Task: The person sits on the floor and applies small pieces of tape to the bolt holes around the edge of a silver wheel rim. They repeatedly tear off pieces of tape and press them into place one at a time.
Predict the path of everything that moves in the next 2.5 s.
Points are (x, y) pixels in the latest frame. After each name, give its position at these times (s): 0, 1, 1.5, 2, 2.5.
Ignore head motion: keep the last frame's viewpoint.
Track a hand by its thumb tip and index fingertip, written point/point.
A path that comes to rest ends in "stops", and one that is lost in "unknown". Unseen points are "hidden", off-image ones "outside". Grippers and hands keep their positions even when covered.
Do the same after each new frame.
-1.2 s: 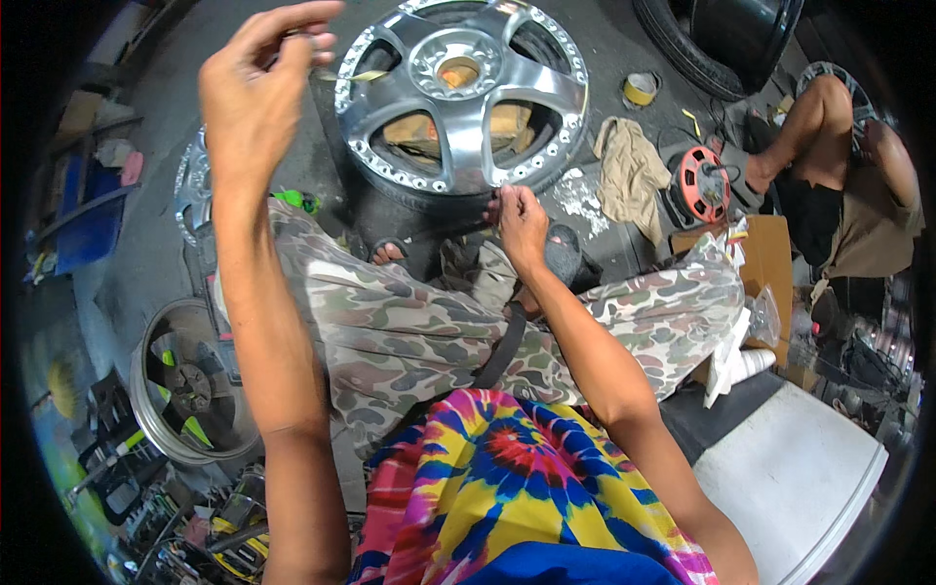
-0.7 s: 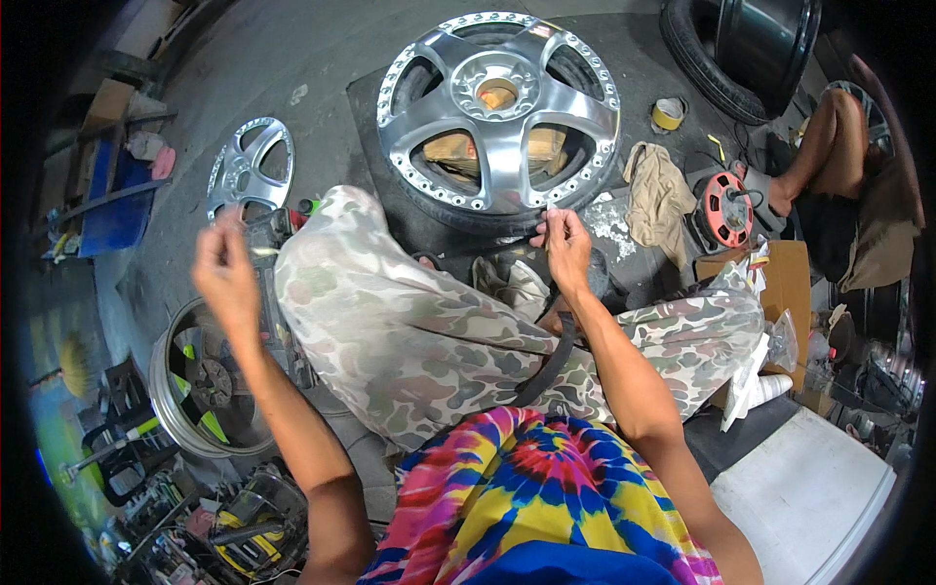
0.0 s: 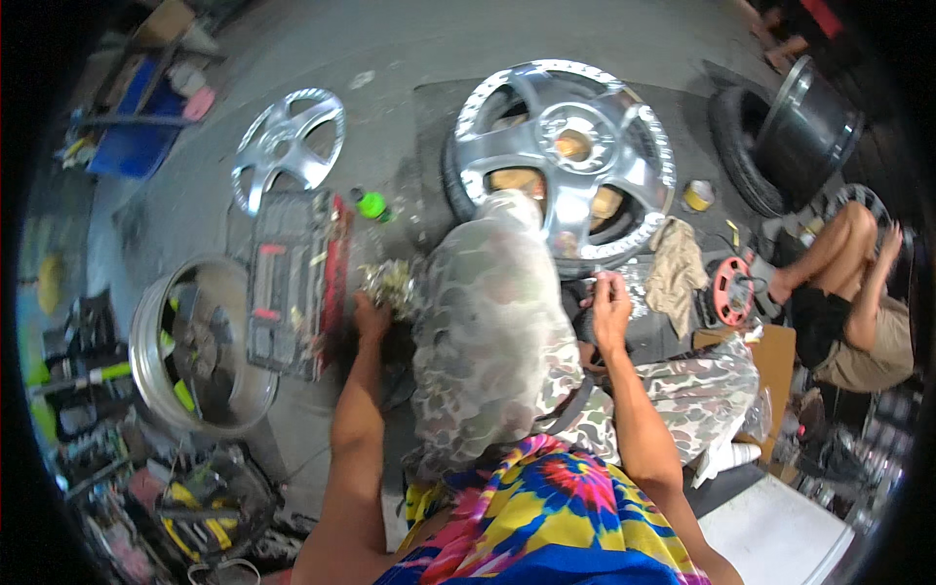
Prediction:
left hand: (390, 299)/(370, 292) (376, 320)/(384, 316) (272, 284)/(287, 276) (636, 271)/(644, 257) (602, 263)/(607, 242)
right hand: (603, 275)/(595, 278) (593, 256)/(604, 264) (677, 248)/(677, 241) (713, 257)/(709, 259) (653, 233)/(642, 231)

